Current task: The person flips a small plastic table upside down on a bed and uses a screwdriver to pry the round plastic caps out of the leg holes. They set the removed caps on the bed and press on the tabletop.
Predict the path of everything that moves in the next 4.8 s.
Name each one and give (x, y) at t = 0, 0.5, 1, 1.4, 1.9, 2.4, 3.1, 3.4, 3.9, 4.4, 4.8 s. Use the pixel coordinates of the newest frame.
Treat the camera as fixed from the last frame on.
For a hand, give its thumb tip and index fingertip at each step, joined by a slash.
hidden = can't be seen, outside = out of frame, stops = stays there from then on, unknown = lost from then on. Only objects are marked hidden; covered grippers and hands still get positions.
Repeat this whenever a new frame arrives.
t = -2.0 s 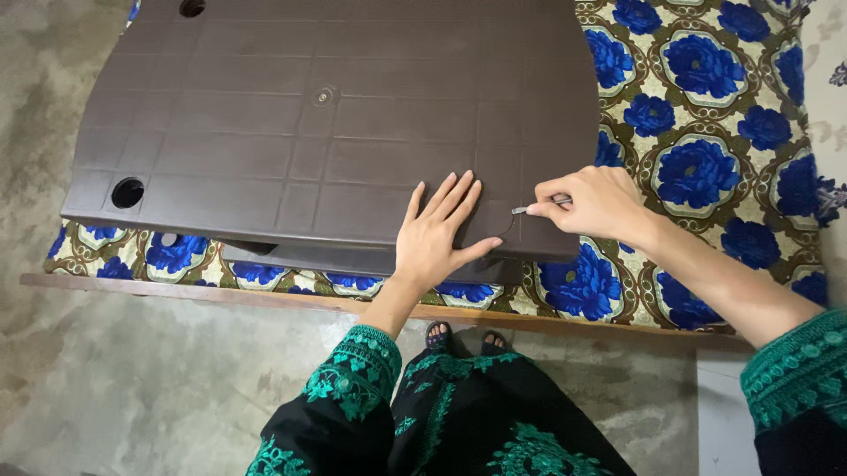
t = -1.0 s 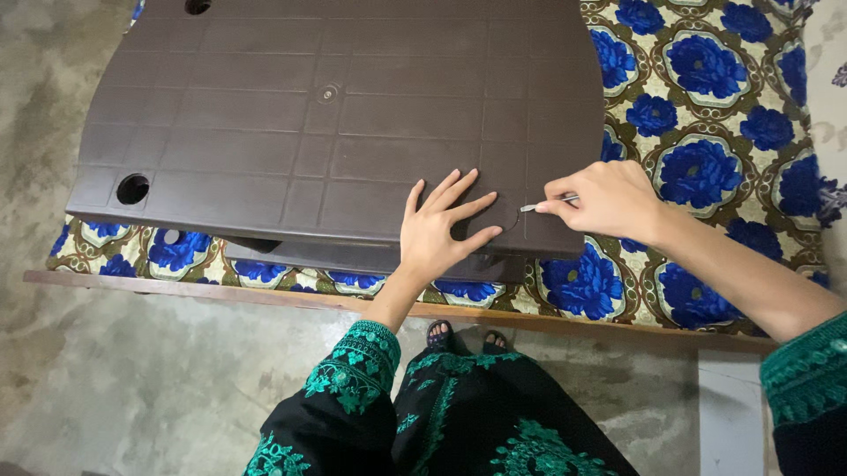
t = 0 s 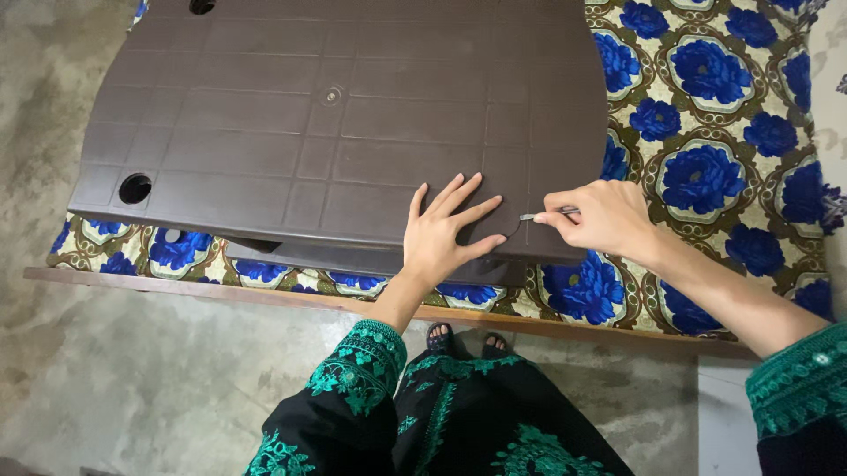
flat screwdriver with dark handle: (564, 212) (536, 229) (567, 207) (529, 211) (561, 205) (563, 205) (563, 204) (563, 202) (571, 197) (580, 192) (572, 184)
round brown plastic cap: (499, 219) (499, 219) (499, 219) (499, 219) (499, 219) (499, 219) (499, 219) (499, 219) (497, 198) (402, 54) (402, 54)
right hand: (539, 217)/(556, 221) (514, 230)/(538, 235) (543, 210)/(561, 214) (540, 211)/(553, 207) (538, 212)/(555, 213) (539, 211)/(555, 213) (536, 212)/(554, 212) (537, 212)/(555, 213) (539, 205)/(539, 208) (545, 192)/(557, 197) (540, 181)/(554, 188)

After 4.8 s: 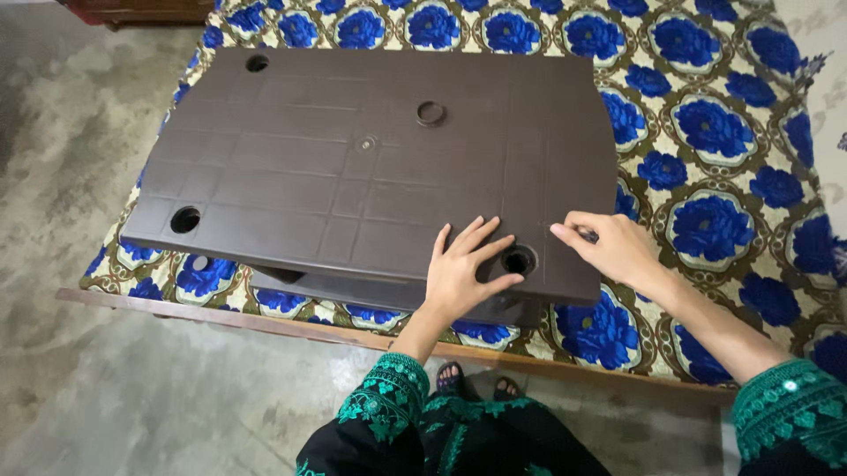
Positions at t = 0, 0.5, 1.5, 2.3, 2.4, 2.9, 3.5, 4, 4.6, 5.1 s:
flat screwdriver with dark handle: (585, 233) (530, 172) (482, 124) (473, 135) (472, 139) (425, 156) (309, 166) (205, 184) (174, 182) (193, 217)
round brown plastic cap: (430, 114) (430, 114) (430, 114) (435, 118) (430, 117) (364, 139) (231, 162) (121, 185) (97, 178) (138, 202)
left hand: (520, 281)/(511, 237) (482, 232)/(470, 204) (413, 119)/(426, 134) (431, 133)/(439, 132) (421, 135)/(431, 133) (350, 154)/(366, 146) (248, 174)/(257, 162) (162, 196)/(157, 183) (128, 194)/(122, 181) (162, 222)/(157, 210)
right hand: (555, 228)/(567, 235) (519, 180)/(523, 175) (472, 128)/(467, 115) (455, 130)/(456, 111) (450, 126)/(450, 110) (397, 144)/(391, 131) (281, 165)/(277, 149) (174, 185)/(173, 169) (152, 185)/(150, 171) (168, 207)/(177, 199)

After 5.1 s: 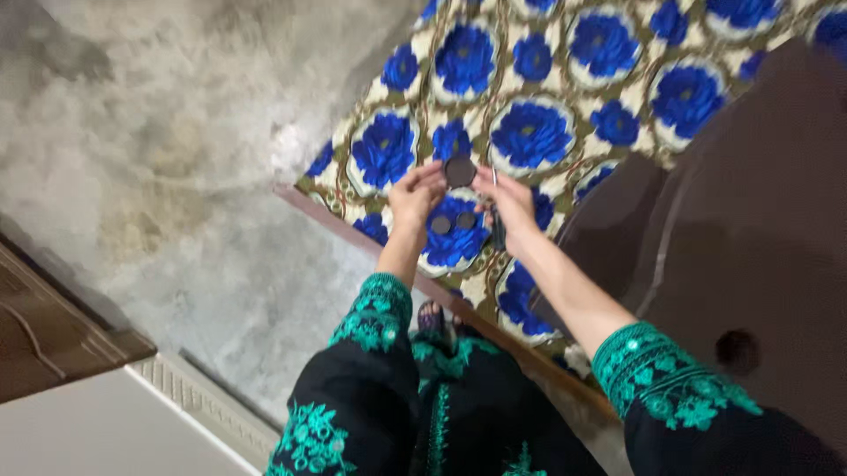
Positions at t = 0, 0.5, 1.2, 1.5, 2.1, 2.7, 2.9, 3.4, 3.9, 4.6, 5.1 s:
flat screwdriver with dark handle: (496, 209) (490, 221) (485, 214) (484, 223) (487, 152) (625, 188) (699, 207) outside outside outside outside
round brown plastic cap: (459, 172) (458, 196) (457, 210) (458, 218) (462, 220) (462, 220) (462, 220) (462, 220) hidden hidden hidden
left hand: (442, 186)/(439, 165) (434, 201)/(442, 189) (440, 193)/(449, 209) (449, 202)/(454, 215) (443, 199)/(436, 156) (536, 124)/(534, 64) (608, 128)/(623, 58) outside outside outside outside
right hand: (479, 186)/(478, 171) (468, 200)/(470, 193) (466, 212)/(470, 211) (465, 226)/(470, 220) (489, 201)/(487, 156) (604, 151)/(615, 75) (688, 178)/(720, 95) outside outside outside outside

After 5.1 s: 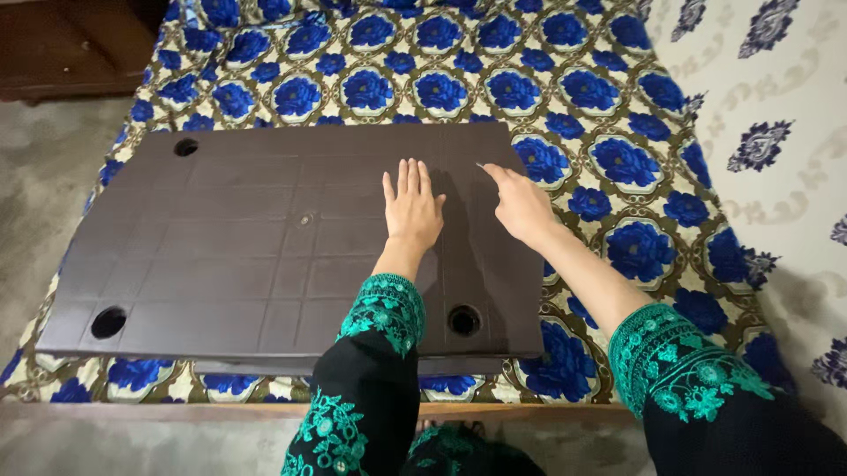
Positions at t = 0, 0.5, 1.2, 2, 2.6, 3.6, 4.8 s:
flat screwdriver with dark handle: (480, 165) (476, 159) (493, 167) (479, 150) (475, 150) (489, 150) (484, 151)
left hand: (441, 197)/(419, 161) (444, 192)/(424, 154) (453, 189)/(432, 150) (467, 205)/(429, 149) stops
right hand: (507, 198)/(489, 165) (503, 192)/(483, 159) (489, 173)/(487, 158) (487, 152)/(484, 150) (487, 147)/(481, 144) (492, 151)/(493, 151) (488, 153)/(502, 149)

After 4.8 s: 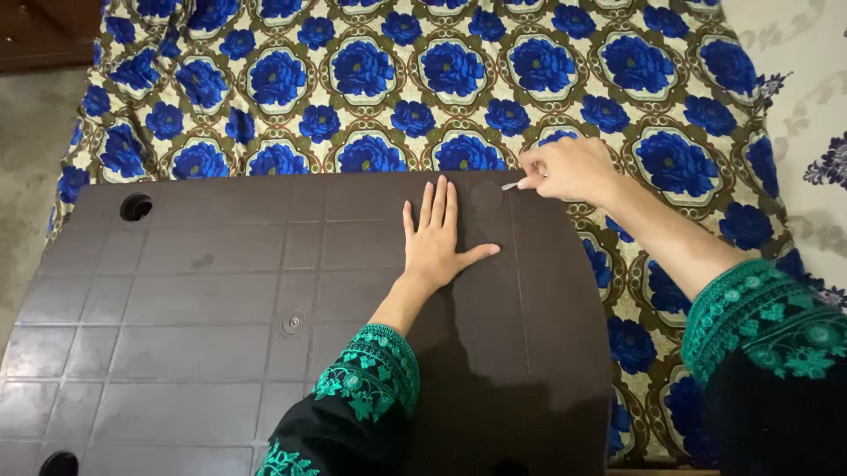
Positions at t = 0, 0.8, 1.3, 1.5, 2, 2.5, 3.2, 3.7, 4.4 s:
flat screwdriver with dark handle: (519, 184) (524, 182) (529, 184) (530, 186) (532, 188) (526, 184) (537, 167) (535, 190) (534, 189)
right hand: (525, 187)/(543, 182) (503, 183)/(529, 184) (498, 187)/(532, 192) (500, 188)/(533, 196) (499, 190)/(537, 206) (498, 183)/(524, 197) (488, 194)/(525, 190) (500, 192)/(535, 204) (500, 192)/(538, 210)

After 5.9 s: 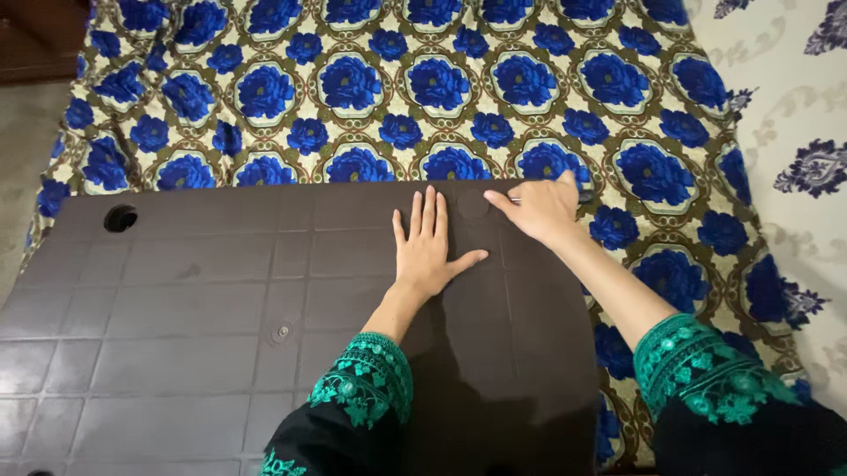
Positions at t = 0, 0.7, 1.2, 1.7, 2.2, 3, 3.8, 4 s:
flat screwdriver with dark handle: (517, 200) (518, 198) (519, 197) (520, 197) (509, 191) (494, 184) (523, 212) (518, 214)
right hand: (488, 196)/(517, 206) (487, 197)/(522, 217) (487, 198)/(525, 220) (487, 189)/(518, 217) (504, 169)/(516, 205) (491, 189)/(502, 187) (495, 189)/(491, 190) (493, 193)/(487, 190)

